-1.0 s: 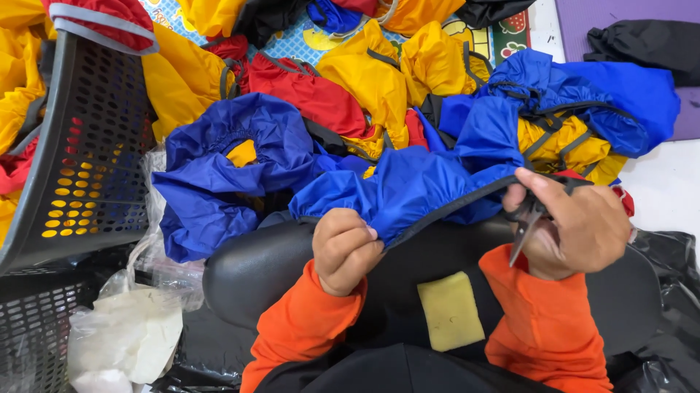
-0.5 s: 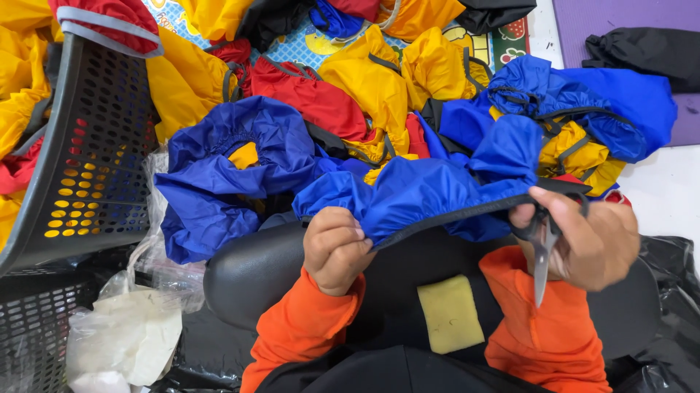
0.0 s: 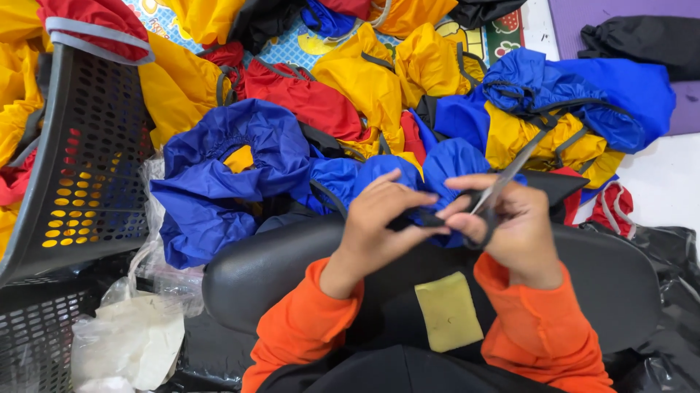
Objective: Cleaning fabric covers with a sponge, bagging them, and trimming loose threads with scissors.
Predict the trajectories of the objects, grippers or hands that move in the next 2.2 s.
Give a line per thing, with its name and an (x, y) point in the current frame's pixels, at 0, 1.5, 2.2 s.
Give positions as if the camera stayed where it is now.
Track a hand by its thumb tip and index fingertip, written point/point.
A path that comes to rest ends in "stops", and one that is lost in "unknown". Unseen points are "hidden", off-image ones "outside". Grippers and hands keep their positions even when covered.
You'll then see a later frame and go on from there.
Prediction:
blue fabric cover with dark trim: (429, 183) (453, 206) (412, 188)
black-handled scissors: (494, 193) (561, 178) (501, 203)
left hand: (444, 229)/(437, 197) (383, 214)/(390, 210) (417, 214)/(427, 210)
right hand: (440, 222)/(447, 181) (552, 169)/(565, 144) (488, 188)/(495, 173)

